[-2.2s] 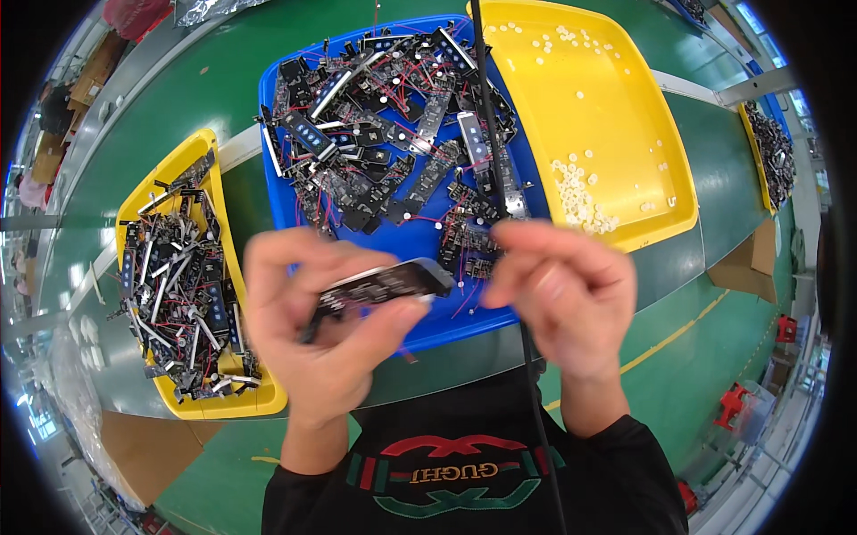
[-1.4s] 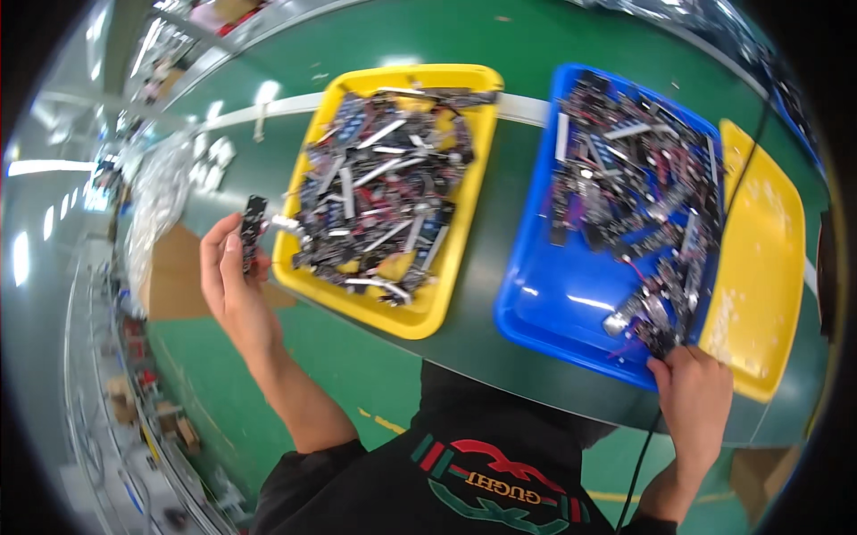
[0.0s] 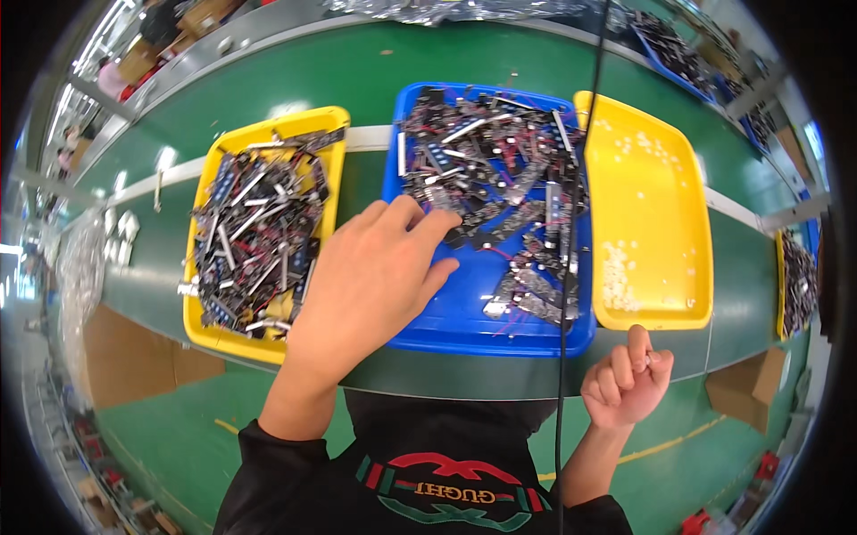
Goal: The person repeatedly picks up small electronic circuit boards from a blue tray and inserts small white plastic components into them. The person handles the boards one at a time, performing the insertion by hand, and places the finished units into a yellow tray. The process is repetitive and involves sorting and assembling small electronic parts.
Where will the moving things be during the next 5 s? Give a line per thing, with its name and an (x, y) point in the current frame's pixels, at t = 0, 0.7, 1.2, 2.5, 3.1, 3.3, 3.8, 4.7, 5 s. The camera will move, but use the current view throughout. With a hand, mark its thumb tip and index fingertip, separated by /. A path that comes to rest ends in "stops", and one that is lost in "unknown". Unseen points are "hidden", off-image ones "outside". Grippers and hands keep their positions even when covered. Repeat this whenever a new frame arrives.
black circuit board with display: hidden (498, 210) (467, 262) (461, 308) (199, 298) (201, 292) hidden hidden hidden
black circuit board with display: hidden hidden hidden (411, 223) (411, 223) (411, 223) (411, 223) (440, 208) (427, 249)
small white plastic cap: hidden hidden (538, 302) (516, 309) hidden hidden hidden hidden hidden
left hand: (434, 260)/(439, 222) (450, 227)/(450, 206) (494, 309)/(504, 227) (508, 324)/(501, 272) (225, 300)/(198, 267) (263, 325)/(255, 293) (292, 349)/(285, 323) (390, 232)/(401, 189) (389, 215)/(385, 181)
right hand: (653, 352)/(639, 366) (603, 339)/(593, 342) (538, 319)/(547, 296) (519, 309)/(541, 296) (570, 320)/(575, 276) (561, 309)/(553, 264) (574, 291)/(547, 280) (577, 313)/(551, 292) (571, 309)/(546, 285)

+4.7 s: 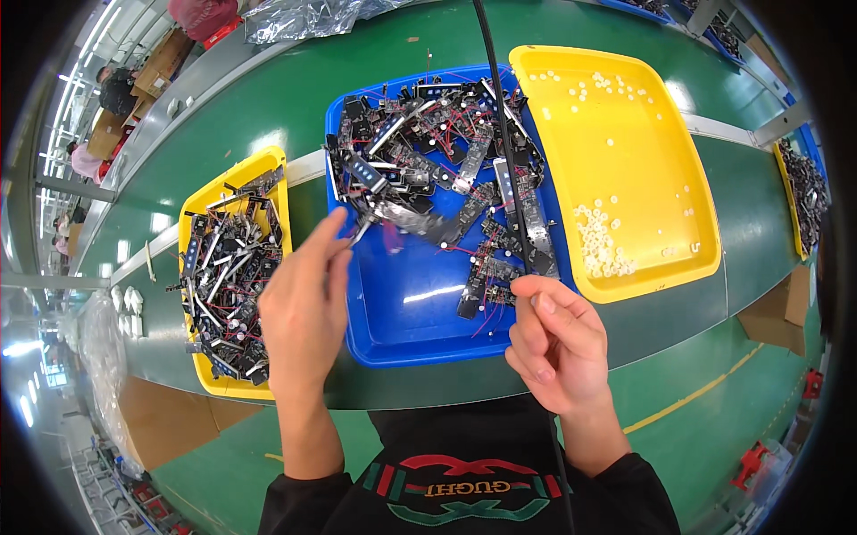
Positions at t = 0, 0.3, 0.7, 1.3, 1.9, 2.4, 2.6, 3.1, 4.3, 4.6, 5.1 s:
black circuit board with display: (388, 218) (380, 265) (486, 266) (446, 278) (378, 322) (396, 313) (398, 302) (223, 326) hidden hidden hidden
small white plastic cap: hidden hidden hidden hidden (480, 336) (475, 319) (472, 316) hidden hidden hidden hidden
small white plastic cap: hidden hidden hidden hidden hidden hidden hidden hidden (549, 309) (537, 296) (513, 270)
left hand: (340, 258)/(334, 216) (323, 248)/(315, 215) (419, 280)/(429, 227) (471, 305)/(475, 279) (447, 349)/(423, 322) (465, 324)/(434, 292) (460, 312)/(435, 284) (235, 307)/(214, 296) (427, 258)/(440, 217) (410, 256)/(424, 224) (383, 246)/(394, 233)
right hand: (550, 297)/(514, 282) (540, 295)/(505, 276) (543, 251)/(509, 236) (539, 273)/(508, 261) (496, 340)/(482, 331) (485, 328)/(476, 317) (484, 319)/(471, 310) (508, 291)/(470, 260) (567, 290)/(534, 289) (610, 265)/(569, 237) (515, 282)/(492, 237)

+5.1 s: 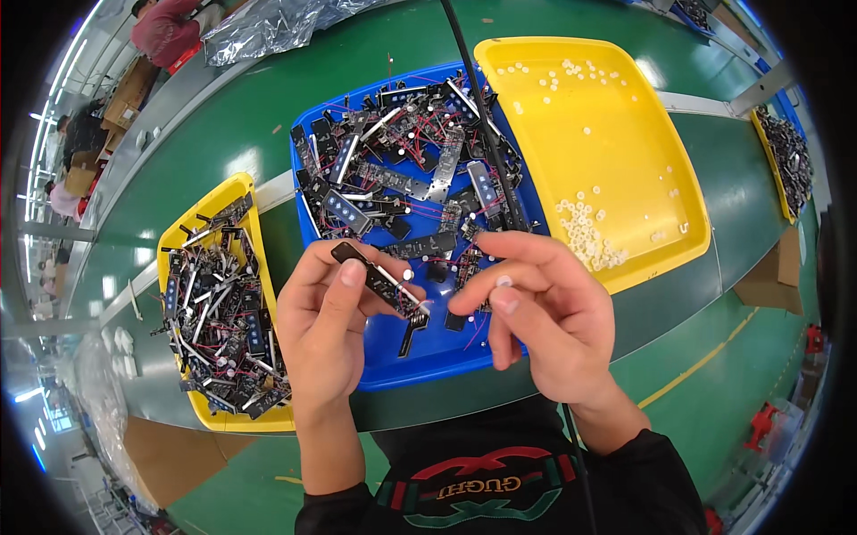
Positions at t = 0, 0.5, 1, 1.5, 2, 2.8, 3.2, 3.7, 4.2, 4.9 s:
black circuit board with display: (382, 284) (409, 335) (407, 335) (419, 344) (199, 320) hidden hidden hidden hidden hidden
black circuit board with display: (344, 210) (344, 210) (344, 210) (344, 210) (344, 210) (344, 210) (358, 211) (377, 212) (422, 291) (426, 309)
small white plastic cap: (503, 282) (459, 304) (451, 327) hidden hidden hidden hidden hidden hidden hidden
left hand: (364, 271)/(374, 254) (425, 323)/(413, 266) (442, 340)/(411, 268) (434, 339)/(422, 275) (216, 323)/(159, 282) (261, 286)/(280, 239) (351, 239)/(364, 200) (364, 241)/(353, 200) (411, 269)/(434, 242) (416, 291)/(441, 256)
right hand: (506, 294)/(477, 249) (472, 310)/(460, 289) (465, 331)/(454, 314) (468, 334)/(470, 321) (592, 220)/(597, 178) (600, 228)/(597, 215) (648, 199)/(642, 184) (678, 182)/(668, 185) (585, 230)/(582, 217) (665, 199)/(655, 205)

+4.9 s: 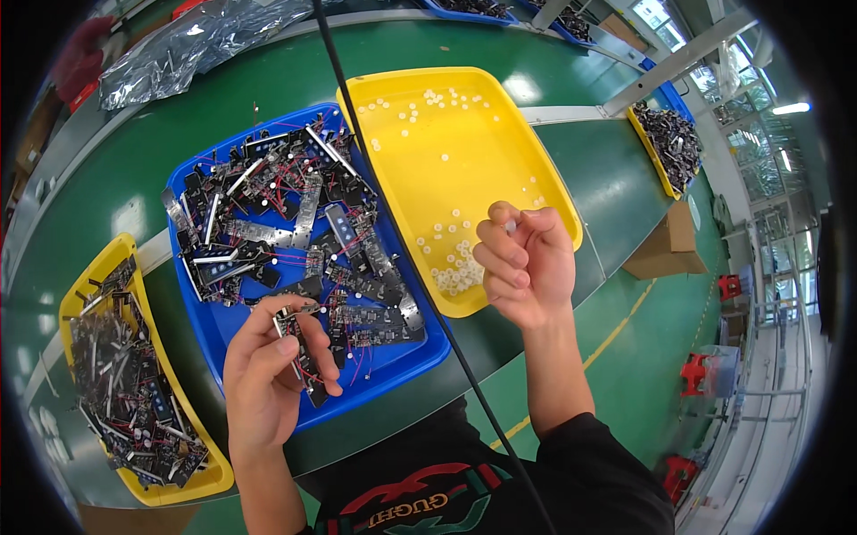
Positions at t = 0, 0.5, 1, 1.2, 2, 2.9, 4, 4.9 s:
black circuit board with display: (300, 354) (279, 345) (271, 339) (269, 330) (271, 325) (266, 328) (280, 346) (253, 344)
small white plastic cap: (510, 226) (392, 308) (373, 330) hidden hidden (331, 345) (339, 374) (324, 343)
left hand: (287, 339)/(306, 302) (275, 330)/(291, 287) (262, 342)/(270, 275) (270, 336)/(262, 272) (298, 346)/(254, 271) (305, 357)/(244, 273) (334, 385)/(237, 292) (314, 366)/(236, 294)
right hand: (523, 211)/(511, 219) (401, 266)/(365, 300) (374, 321)/(341, 315) (373, 303)/(334, 316) (372, 302)/(324, 331) (349, 338)/(322, 333) (344, 359)/(329, 372) (339, 343)/(317, 343)

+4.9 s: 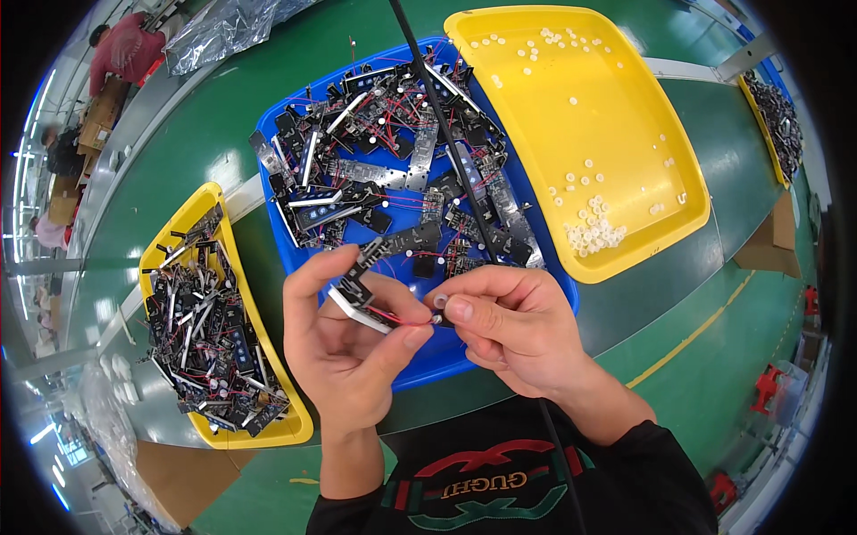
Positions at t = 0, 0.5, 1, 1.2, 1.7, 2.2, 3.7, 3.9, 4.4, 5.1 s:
black circuit board with display: (356, 301) (358, 306) (366, 299) (361, 303) (343, 318) (125, 344) hidden hidden hidden hidden
black circuit board with display: hidden hidden hidden hidden hidden hidden (298, 244) (327, 285) (414, 346) (401, 347)
small white plastic cap: (441, 302) (442, 325) (436, 325) (433, 326) (414, 322) hidden hidden hidden hidden hidden
left hand: (428, 329)/(338, 243) (433, 344)/(345, 237) (428, 333)/(344, 240) (426, 332)/(338, 246) (404, 336)/(324, 264) (141, 339)/(111, 315) (298, 238)/(293, 217) (320, 277)/(324, 253) (433, 350)/(419, 324) (415, 336)/(414, 337)
right hand: (459, 303)/(432, 301) (461, 334)/(435, 317) (452, 334)/(431, 319) (449, 334)/(428, 319) (472, 305)/(431, 296) (505, 250)/(449, 257) (481, 333)/(452, 318) (481, 334)/(461, 317) (494, 333)/(484, 306) (446, 331)/(430, 324)

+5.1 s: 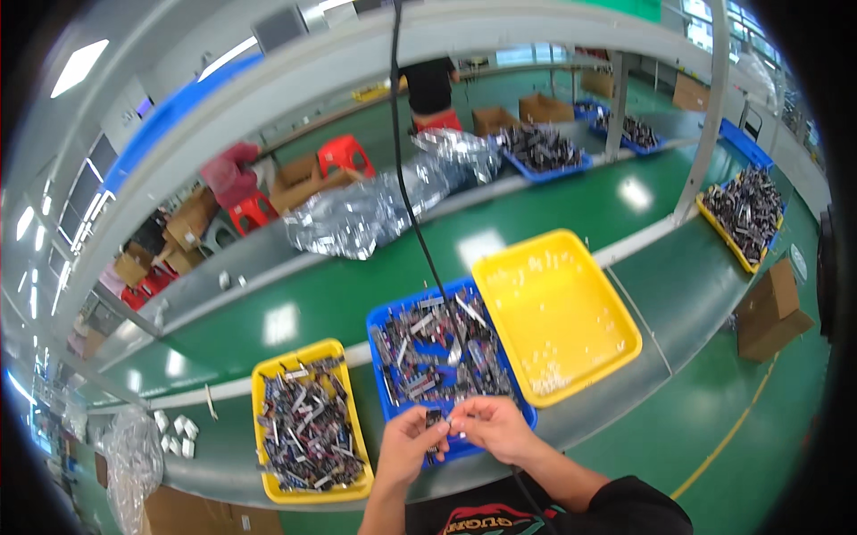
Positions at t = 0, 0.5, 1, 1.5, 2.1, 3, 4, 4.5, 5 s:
black circuit board with display: (434, 431) (420, 414) (402, 400) (411, 385) (351, 414) hidden hidden hidden hidden
black circuit board with display: hidden hidden hidden hidden hidden hidden hidden (402, 391) (407, 374)
left hand: (440, 426)/(440, 428) (426, 402)/(427, 404) (414, 397)/(415, 399) (422, 385)/(424, 380) (359, 405)/(352, 402) (280, 367)/(270, 351) (421, 399)/(413, 386) (422, 392)/(412, 376) (413, 382)/(398, 362)
right hand: (454, 424)/(447, 422) (439, 401)/(432, 408) (427, 391)/(422, 394) (433, 382)/(426, 382) (449, 364)/(436, 366) (462, 364)/(435, 353) (480, 352)/(459, 331) (468, 354)/(441, 343) (469, 351)/(445, 350)

